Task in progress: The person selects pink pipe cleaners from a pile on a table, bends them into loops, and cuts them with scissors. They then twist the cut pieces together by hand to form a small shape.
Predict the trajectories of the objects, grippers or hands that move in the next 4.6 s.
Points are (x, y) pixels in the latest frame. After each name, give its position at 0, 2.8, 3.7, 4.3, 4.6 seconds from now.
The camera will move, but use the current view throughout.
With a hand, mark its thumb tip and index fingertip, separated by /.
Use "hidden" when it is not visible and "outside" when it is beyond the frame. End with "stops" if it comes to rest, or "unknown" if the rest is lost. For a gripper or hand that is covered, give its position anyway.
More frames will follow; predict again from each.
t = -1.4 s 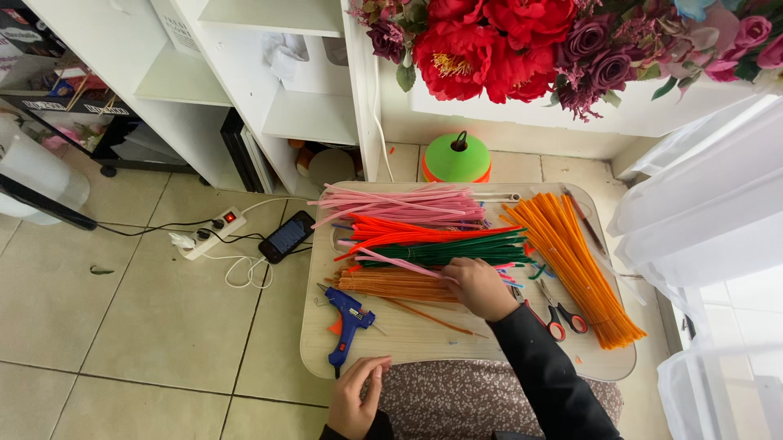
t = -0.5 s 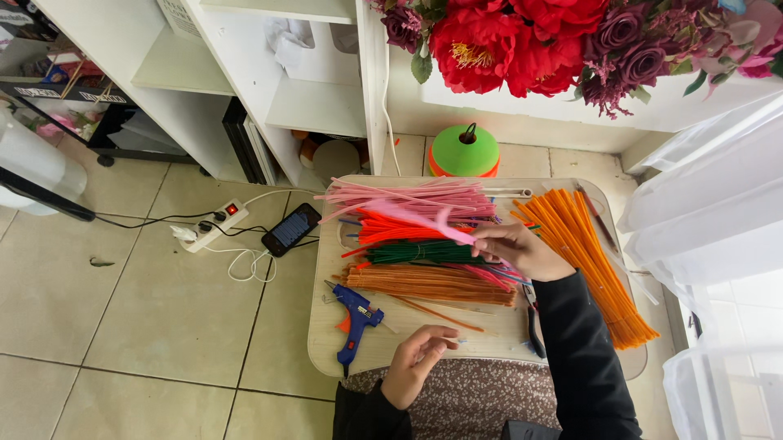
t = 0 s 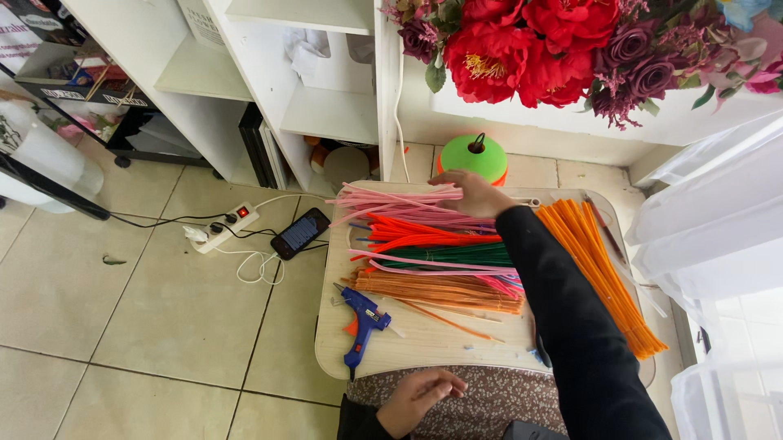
bunch of pink pipe cleaners: (410, 196) (438, 188) (565, 301) (520, 313) (513, 313)
right hand: (440, 204)/(430, 184) (465, 201)/(443, 179) (572, 316)/(548, 298) (532, 335)/(526, 324) (535, 321)/(529, 321)

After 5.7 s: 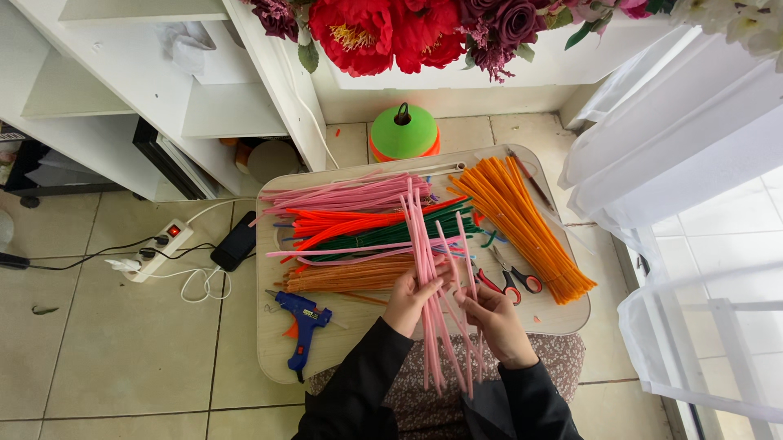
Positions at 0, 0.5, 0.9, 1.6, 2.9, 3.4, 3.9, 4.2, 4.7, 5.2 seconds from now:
bunch of pink pipe cleaners: (429, 284) (430, 287) (426, 285) (432, 285) (375, 269) (401, 271) (407, 262) (404, 265) (400, 268) (394, 273)
small bunch of pink pipe cleaners: (470, 293) (473, 283) (465, 264) (466, 285) (525, 197) (506, 221) (490, 217) stops
left hand: (442, 280)/(446, 257) (442, 280)/(440, 259) (432, 274)/(440, 256) (438, 281)/(446, 262) (374, 262)/(387, 244) (403, 263)/(405, 248) (414, 262)/(413, 251) (410, 263)/(407, 252) (404, 266)/(413, 250) (395, 267)/(397, 259)
right hand: (458, 296)/(460, 302) (440, 300)/(453, 297) (455, 290)/(453, 291) (442, 298)/(449, 308) (525, 230)/(529, 206) (509, 239)/(515, 214) (447, 269)/(441, 256) (420, 286)/(407, 284) (412, 284)/(398, 290) (430, 296)/(428, 314)

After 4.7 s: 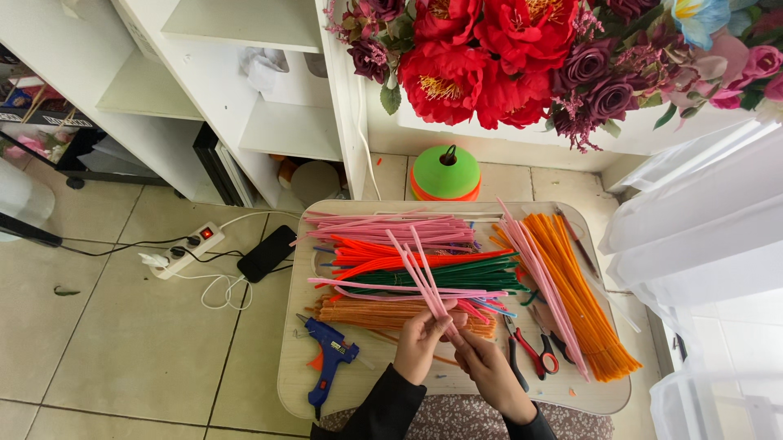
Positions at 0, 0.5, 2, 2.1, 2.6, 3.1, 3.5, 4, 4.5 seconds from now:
bunch of pink pipe cleaners: (443, 318) (437, 322) (410, 331) (406, 328) (385, 347) (378, 334) (383, 324) (447, 305) (420, 242)
left hand: (450, 317)/(459, 301) (441, 316)/(441, 308) (415, 323)/(414, 318) (414, 325)/(412, 314) (406, 340)/(408, 340) (393, 331)/(395, 326) (397, 321)/(399, 310) (429, 340)/(423, 314) (424, 343)/(433, 340)
right hand: (454, 337)/(437, 340) (470, 352)/(465, 371) (452, 344)/(438, 335) (444, 341)/(436, 334) (401, 244)/(389, 218) (406, 229)/(394, 231) (404, 251)/(397, 247) (467, 319)/(461, 314) (455, 248)/(430, 235)

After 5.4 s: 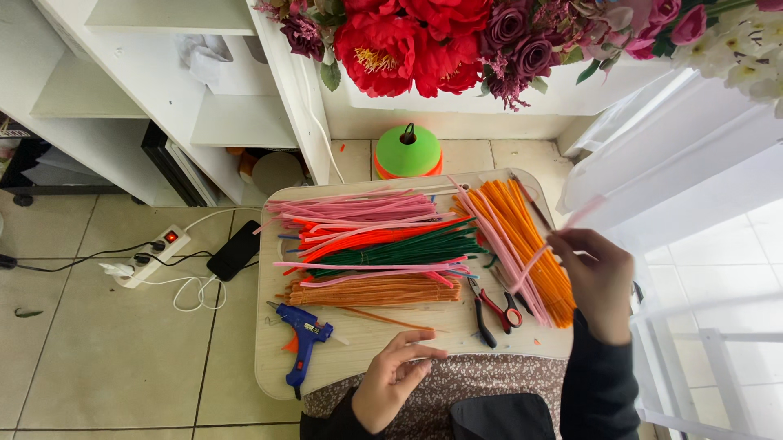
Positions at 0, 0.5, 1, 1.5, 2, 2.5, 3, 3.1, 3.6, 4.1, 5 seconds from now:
pink pipe cleaner: (551, 242) (500, 315) (464, 316) (435, 332) (435, 336) (432, 340) (437, 345) (440, 346) (440, 340) (436, 313) (440, 309)
left hand: (429, 363)/(447, 356) (435, 360)/(430, 317) (379, 287)/(391, 264) (427, 294)/(440, 268) (429, 291)/(453, 290) (433, 292)/(455, 294) (442, 292)/(457, 283) (450, 292)/(464, 294) (437, 280)/(453, 304) (425, 265)/(437, 284) (428, 270)/(447, 282)
right hand: (550, 240)/(552, 240) (520, 315)/(512, 315) (488, 312)/(479, 304) (440, 332)/(438, 317) (440, 336)/(437, 322) (440, 333)/(437, 330) (441, 314)/(421, 309) (441, 313)/(423, 310) (436, 317)/(427, 325) (444, 350)/(433, 363) (449, 338)/(438, 344)

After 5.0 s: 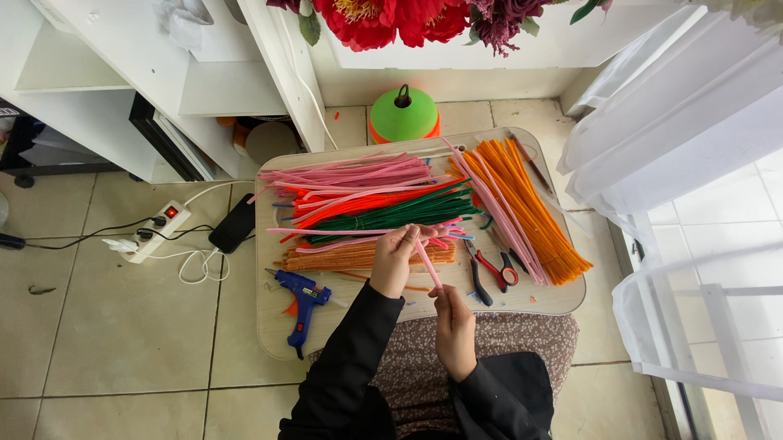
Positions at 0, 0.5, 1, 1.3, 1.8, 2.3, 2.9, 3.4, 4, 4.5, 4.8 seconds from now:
pink pipe cleaner: (429, 265) (433, 268) (434, 274) (436, 266) (421, 271) (406, 253) (416, 227) stops
pink pipe cleaner: hidden hidden hidden hidden hidden hidden hidden (510, 222) (451, 322) (441, 311) (434, 288)
left hand: (416, 227)/(437, 238) (427, 233)/(447, 235) (430, 239)/(450, 243) (435, 231)/(453, 236) (395, 227)/(417, 230) (371, 229)/(382, 212) (413, 251)/(417, 233) (422, 269)/(435, 260) (429, 356)/(436, 301) (387, 265)/(406, 253) (421, 262)/(436, 245)
right hand: (441, 294)/(430, 300) (435, 286)/(424, 288) (449, 283)/(423, 284) (446, 279)/(446, 295) (458, 295)/(448, 281) (426, 277)/(415, 280) (506, 227)/(510, 228) (508, 226)/(513, 225) (480, 330)/(474, 331) (479, 311)/(468, 309) (452, 288)/(452, 277)

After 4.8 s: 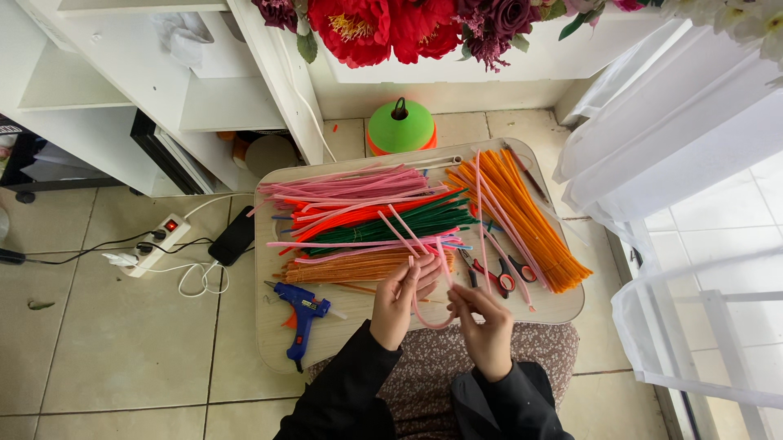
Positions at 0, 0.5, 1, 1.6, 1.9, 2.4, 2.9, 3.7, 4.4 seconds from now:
pink pipe cleaner: (432, 299) (430, 303) (435, 306) (439, 305) (444, 308) (437, 308) (455, 274) (462, 276) (421, 241)
left hand: (419, 273)/(434, 257) (424, 276)/(435, 253) (429, 272)/(444, 261) (429, 270)/(447, 277) (438, 291)/(450, 294) (439, 272)/(457, 281) (442, 299)/(448, 312) (451, 307)/(472, 317) (432, 324)/(451, 338)
right hand: (451, 300)/(450, 288) (440, 312)/(437, 305) (442, 312)/(440, 310) (456, 284)/(457, 280) (441, 287)/(442, 279) (440, 267)/(439, 268) (465, 237)/(464, 241) (478, 234)/(472, 239) (441, 177)/(435, 171)

